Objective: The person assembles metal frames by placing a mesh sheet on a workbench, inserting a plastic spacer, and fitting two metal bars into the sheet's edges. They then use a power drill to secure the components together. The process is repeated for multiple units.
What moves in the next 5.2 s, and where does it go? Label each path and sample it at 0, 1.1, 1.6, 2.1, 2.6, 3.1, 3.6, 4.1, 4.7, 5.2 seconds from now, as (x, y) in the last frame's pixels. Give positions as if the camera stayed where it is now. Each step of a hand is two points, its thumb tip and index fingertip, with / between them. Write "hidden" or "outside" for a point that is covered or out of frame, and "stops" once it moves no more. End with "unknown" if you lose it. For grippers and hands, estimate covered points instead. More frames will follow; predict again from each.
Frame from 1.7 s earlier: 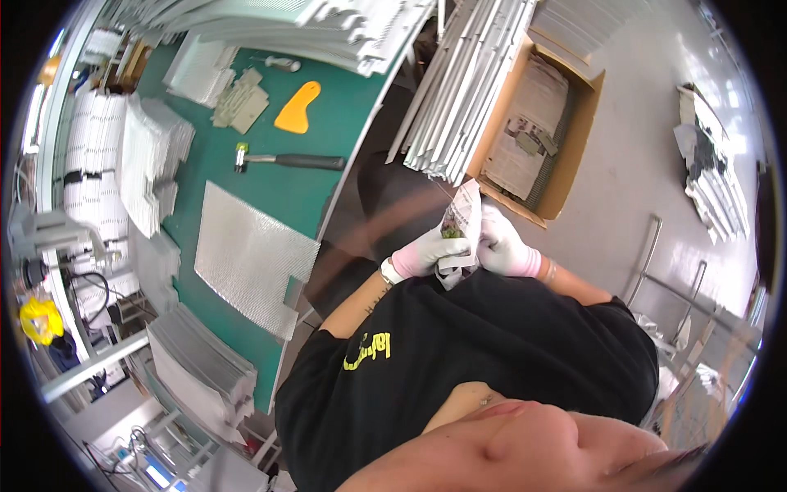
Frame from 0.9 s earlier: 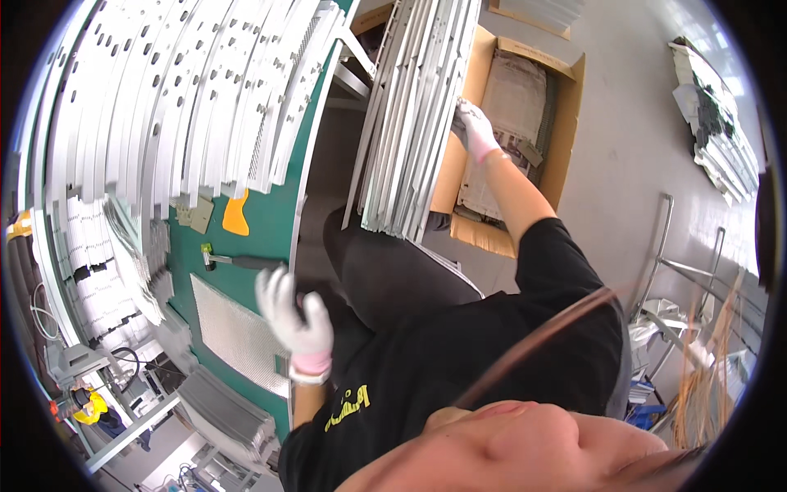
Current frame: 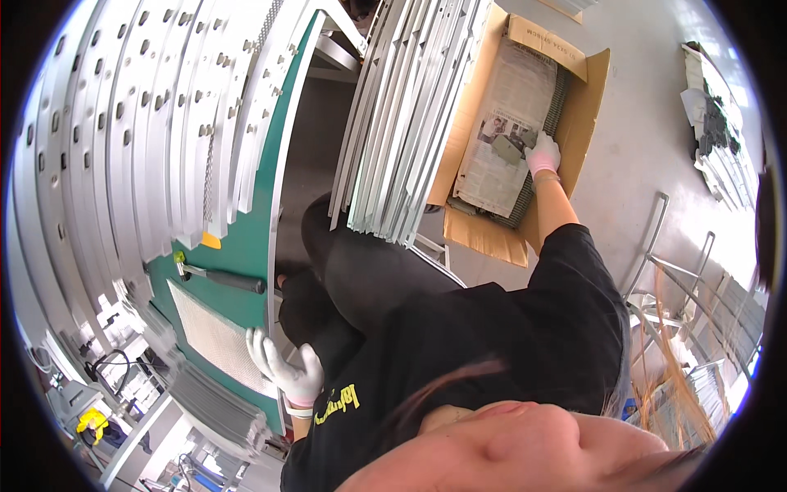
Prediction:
newspaper sheet: (507, 127) (507, 127) (510, 124) (482, 168) (440, 247) (400, 272) (445, 239) hidden hidden hidden
handful of olive plastic spacers: (514, 146) (179, 240) stops
left hand: (298, 346)/(262, 335) (316, 360)/(281, 357) (332, 343)/(302, 334) (352, 331)/(324, 309) (413, 283)/(422, 284) (400, 262)/(419, 254) (437, 282)/(417, 225) (361, 319)/(357, 283) (351, 310)/(358, 284) (354, 310)/(365, 287)
right hand: (527, 147)/(538, 132) (213, 275)/(184, 229) (501, 176)/(532, 161) (480, 206)/(478, 200) (442, 283)/(445, 255) (425, 293)/(418, 292) (459, 238)/(452, 233) (456, 66)/(454, 58) (448, 56)/(450, 42) (497, 194)/(502, 179)

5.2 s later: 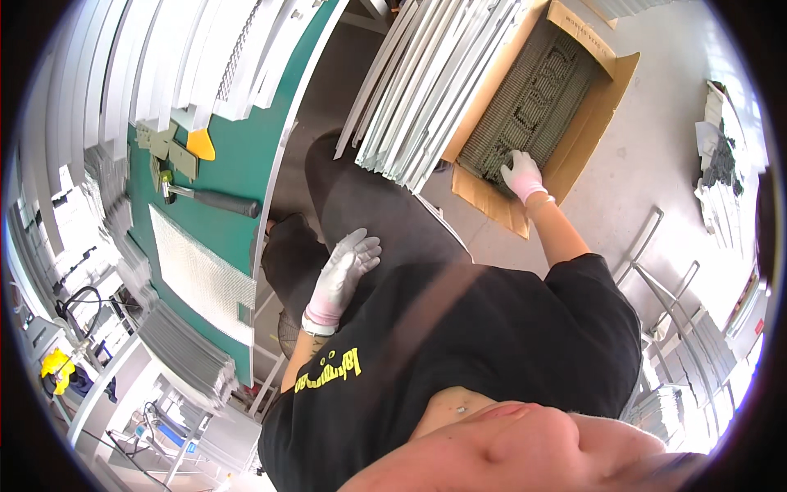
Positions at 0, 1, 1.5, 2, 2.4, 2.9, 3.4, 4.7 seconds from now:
stack of olive plastic spacers: (505, 161) (495, 163) (495, 159) (502, 156) (524, 159) (400, 266) (175, 210) (201, 138)
left hand: (349, 252)/(362, 231) (324, 272)/(338, 249) (363, 259)/(374, 240) (435, 235)/(441, 212) (446, 224)/(448, 201) (411, 266)/(405, 211) (193, 223)/(156, 195) (302, 323)/(306, 309)
right hand: (504, 164)/(511, 151) (493, 158)/(518, 147) (494, 157)/(509, 148) (493, 162)/(513, 148) (521, 155)/(536, 138) (466, 159)/(466, 146) (465, 149)/(467, 149) (317, 328)/(303, 303)

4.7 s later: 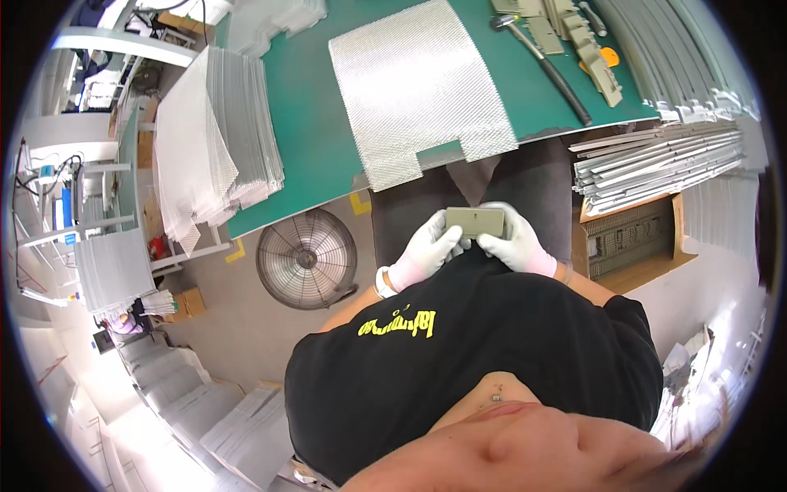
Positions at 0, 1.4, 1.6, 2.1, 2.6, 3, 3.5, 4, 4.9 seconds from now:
olive plastic spacer: (475, 223) (436, 186) (437, 193) (436, 185) (474, 194) (482, 186) (479, 189) (479, 186) (413, 118)
notched metal mesh sheet: (421, 89) (421, 89) (413, 110) (415, 109) (419, 113) (419, 122) (423, 120) (425, 118) (403, 59)
left hand: (458, 222)/(463, 214) (436, 188)/(448, 187) (443, 194)/(454, 197) (437, 203)/(452, 196) (473, 165)/(479, 121) (476, 170)/(482, 132) (475, 172)/(483, 134) (474, 171)/(483, 137) (497, 209)/(503, 199)
right hand: (481, 236)/(483, 206) (462, 185)/(459, 189) (482, 168)/(476, 174) (474, 177)/(471, 179) (489, 182)/(477, 178) (495, 170)/(486, 172) (496, 165)/(486, 171) (499, 166)/(487, 170) (542, 172)/(538, 162)

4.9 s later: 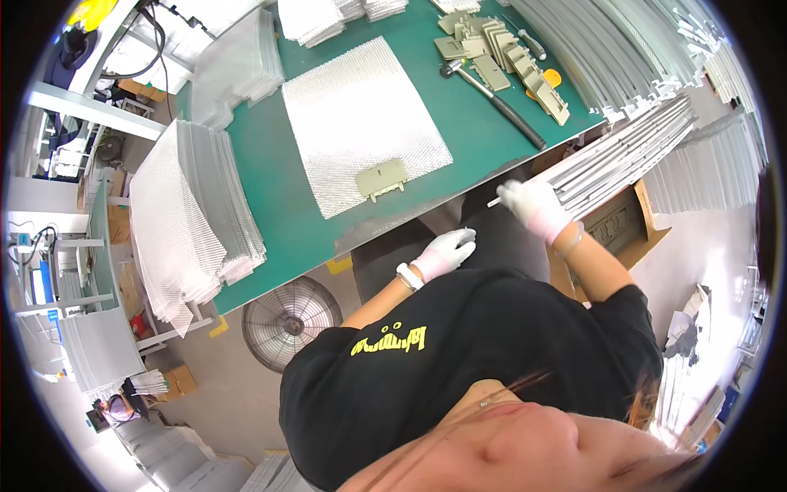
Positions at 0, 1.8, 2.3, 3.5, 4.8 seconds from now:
olive plastic spacer: (381, 178) (381, 178) (375, 180) (377, 154) (402, 177)
bendable metal frame bar: (541, 188) (485, 206) (482, 198) (478, 202) (510, 228)
left hand: (472, 246)/(475, 235) (338, 242)/(334, 233) (427, 169)/(442, 160) (435, 130)/(440, 125) (330, 227)/(284, 192)
right hand: (507, 202)/(502, 193) (469, 66)/(459, 80) (472, 189)/(468, 155) (467, 186)/(463, 152) (475, 153)/(469, 144)

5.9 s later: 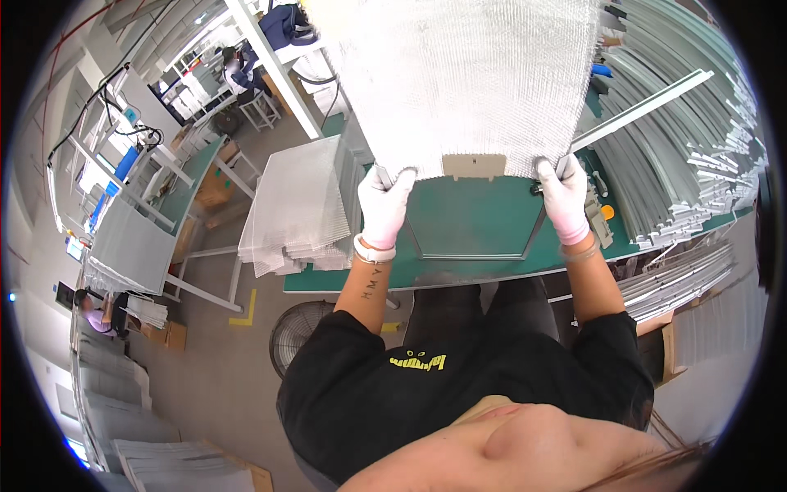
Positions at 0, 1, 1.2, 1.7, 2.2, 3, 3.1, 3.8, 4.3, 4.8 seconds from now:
olive plastic spacer: (473, 166) (471, 232) (471, 232) (473, 228) (475, 222) (468, 225) (466, 215) (468, 244) (470, 244) (479, 244)
notched metal mesh sheet: (467, 74) (468, 173) (467, 174) (468, 170) (471, 174) (471, 189) (467, 181) (483, 309) (481, 311) (482, 317)
bendable metal frame bar: (473, 256) (468, 240) (469, 239) (473, 237) (475, 229) (469, 229) (466, 219) (468, 237) (471, 238) (497, 234)
left hand: (408, 172)/(403, 163) (405, 206)/(402, 195) (404, 207)/(402, 195) (398, 200)/(398, 189) (394, 209)/(399, 197) (407, 203)/(406, 187) (393, 184)/(392, 168) (425, 284)/(443, 265) (423, 271)/(434, 260) (476, 258)/(489, 248)
right hand: (535, 161)/(535, 153) (548, 188)/(547, 171) (547, 189)/(545, 172) (554, 166)/(555, 145) (551, 166)/(554, 154) (549, 187)/(548, 166) (562, 162)/(555, 144) (560, 313)/(553, 306) (551, 323)/(544, 311) (566, 321)/(573, 316)

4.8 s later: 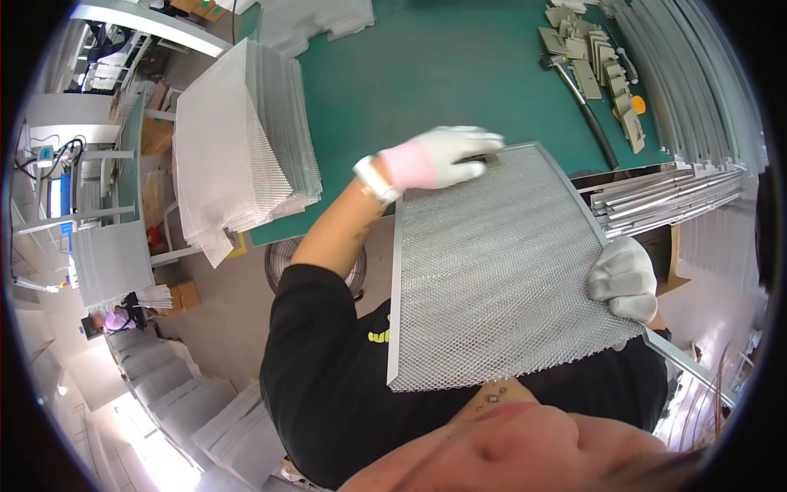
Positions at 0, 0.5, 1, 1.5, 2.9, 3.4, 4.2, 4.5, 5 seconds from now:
olive plastic spacer: (487, 161) (494, 161) (469, 147) (462, 142) (461, 153) (471, 161) (463, 190) (449, 185) (436, 181)
notched metal mesh sheet: (498, 271) (500, 268) (476, 89) (472, 106) (462, 100) (466, 87) (464, 131) (436, 124) (425, 105)
bendable metal frame bar: (513, 146) (515, 148) (469, 153) (463, 147) (462, 158) (472, 169) (464, 197) (451, 192) (439, 190)
left hand: (479, 168)/(495, 148) (470, 179)/(479, 171) (338, 118)/(312, 105) (347, 135)/(338, 124) (341, 110)/(334, 101) (345, 103)/(330, 94) (366, 111)/(308, 91) (369, 84)/(272, 81) (310, 72)/(270, 50)
right hand: (605, 312)/(613, 303) (615, 321)/(623, 282) (517, 134)/(538, 103) (633, 72)/(621, 73) (602, 54)/(601, 40) (608, 40)/outside (571, 79)/(532, 60) (512, 58)/(434, 32) (498, 32)/(402, 9)

